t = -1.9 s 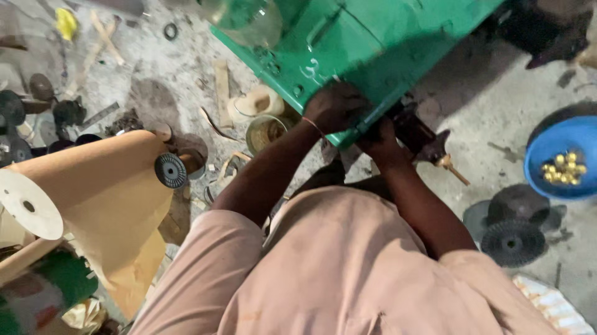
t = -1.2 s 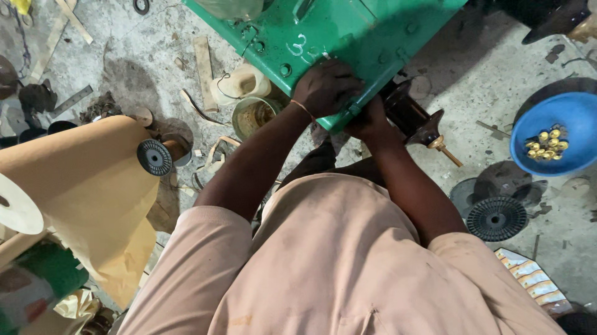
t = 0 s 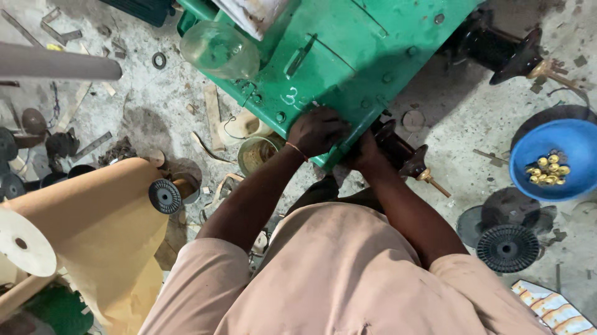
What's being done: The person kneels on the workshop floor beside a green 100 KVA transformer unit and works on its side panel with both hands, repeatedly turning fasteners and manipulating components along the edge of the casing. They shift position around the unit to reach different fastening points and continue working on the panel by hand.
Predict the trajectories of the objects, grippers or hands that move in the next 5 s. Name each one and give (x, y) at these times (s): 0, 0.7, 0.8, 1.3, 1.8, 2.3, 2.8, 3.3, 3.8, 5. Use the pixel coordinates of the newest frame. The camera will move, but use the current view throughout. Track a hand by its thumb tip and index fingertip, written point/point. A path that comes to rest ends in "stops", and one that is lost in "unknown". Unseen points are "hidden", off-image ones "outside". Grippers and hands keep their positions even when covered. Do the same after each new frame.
small dark metal fastener: hidden hidden hidden hidden (364, 47) (352, 170) hidden hidden hidden hidden
left hand: (341, 137)/(346, 128) (373, 71)/(374, 54) (378, 2)/outside unknown
right hand: (350, 111)/(337, 114) (345, 124)/(336, 124) (351, 124)/(339, 127) (354, 125)/(336, 128) (343, 144)/(334, 147) (361, 170)/(353, 171) (343, 151)/(337, 150) (328, 137)/(320, 137) (327, 128)/(319, 130) (328, 125)/(320, 128)

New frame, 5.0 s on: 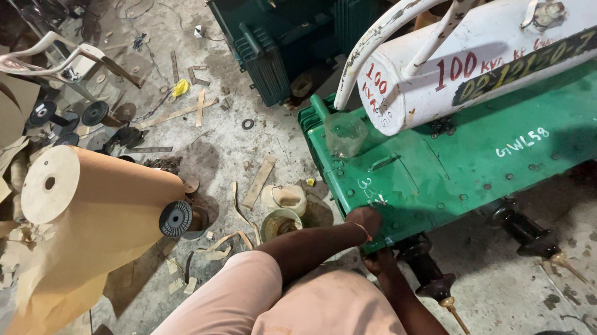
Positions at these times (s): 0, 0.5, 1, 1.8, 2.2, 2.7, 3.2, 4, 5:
left hand: (378, 223)/(375, 222) (375, 227)/(371, 228) (373, 226)/(368, 227) (372, 225)/(368, 228) (373, 224)/(370, 227) (374, 224)/(372, 225) (370, 225)/(370, 226) (373, 225)/(371, 226) (358, 230)/(359, 228)

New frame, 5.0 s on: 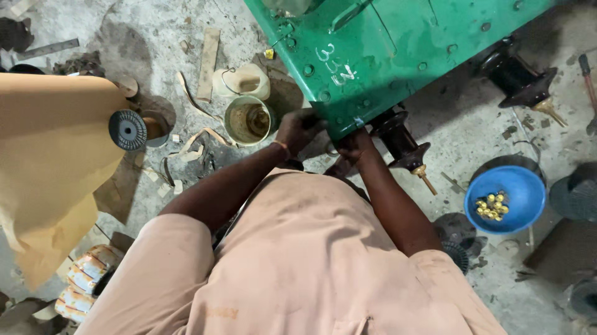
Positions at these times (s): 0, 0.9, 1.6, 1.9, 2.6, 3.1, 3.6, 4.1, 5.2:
left hand: (326, 116)/(327, 112) (324, 87)/(345, 86) (336, 99)/(331, 106) (334, 97)/(334, 100) (313, 99)/(312, 99) (233, 157)/(234, 158) (241, 188)/(242, 189) (243, 183)/(245, 185) (248, 121)/(249, 120)
right hand: (343, 106)/(332, 105) (407, 135)/(396, 136) (314, 98)/(327, 88) (317, 97)/(338, 85) (366, 26)/(377, 25) outside outside outside (375, 29)/(365, 32)

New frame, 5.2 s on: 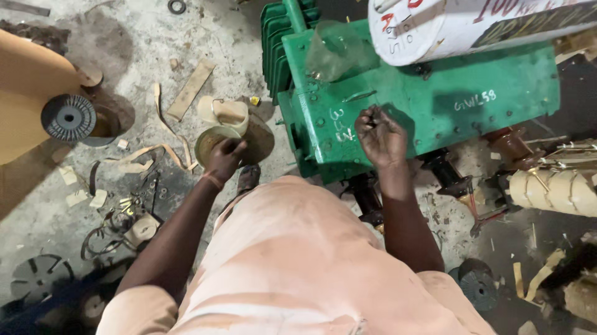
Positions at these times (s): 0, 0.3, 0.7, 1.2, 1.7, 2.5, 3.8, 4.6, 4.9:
small metal nuts and washers: (373, 119) (334, 139) (339, 151) (368, 161) hidden hidden hidden hidden hidden
left hand: (245, 144)/(244, 145) (311, 135)/(314, 125) (324, 153)/(336, 145) (291, 129)/(296, 130) (317, 150)/(319, 146) (324, 151)/(328, 145) (325, 150)/(331, 143) (318, 156)/(322, 153) (318, 157)/(323, 152)
right hand: (382, 108)/(376, 108) (350, 126)/(339, 128) (356, 138)/(343, 137) (369, 152)/(367, 151) (335, 150)/(341, 150) (330, 150)/(341, 152) stops

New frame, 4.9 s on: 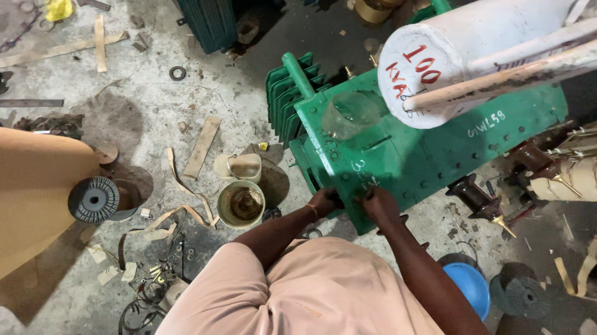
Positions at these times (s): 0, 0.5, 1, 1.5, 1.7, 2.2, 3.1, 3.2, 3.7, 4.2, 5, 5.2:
left hand: (345, 204)/(349, 198) (342, 203)/(346, 200) (343, 203)/(345, 199) (342, 202)/(344, 200) (343, 202)/(345, 198) (340, 193)/(340, 196) (339, 186)/(340, 187) (339, 200)/(338, 205) (333, 192)/(338, 193) (341, 184)/(341, 181) (343, 173)/(341, 179) (340, 175)/(339, 179)
right hand: (355, 198)/(367, 196) (355, 198)/(367, 196) (354, 196)/(366, 194) (353, 196)/(362, 189) (353, 196)/(362, 187) (357, 195)/(358, 185) (351, 192)/(360, 166) (351, 190)/(359, 166) (357, 187)/(351, 174) (348, 177)/(351, 174) stops

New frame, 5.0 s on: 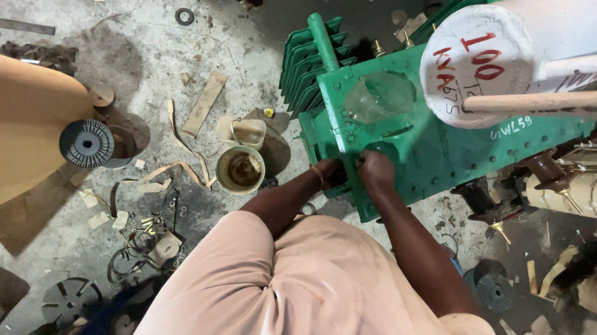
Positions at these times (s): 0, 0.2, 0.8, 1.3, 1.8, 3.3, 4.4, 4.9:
left hand: (353, 157)/(351, 162) (349, 158)/(348, 162) (353, 160)/(354, 162) (355, 153)/(359, 159) (357, 156)/(360, 159) (347, 165)/(337, 173) (353, 165)/(346, 172) (289, 192)/(284, 187)

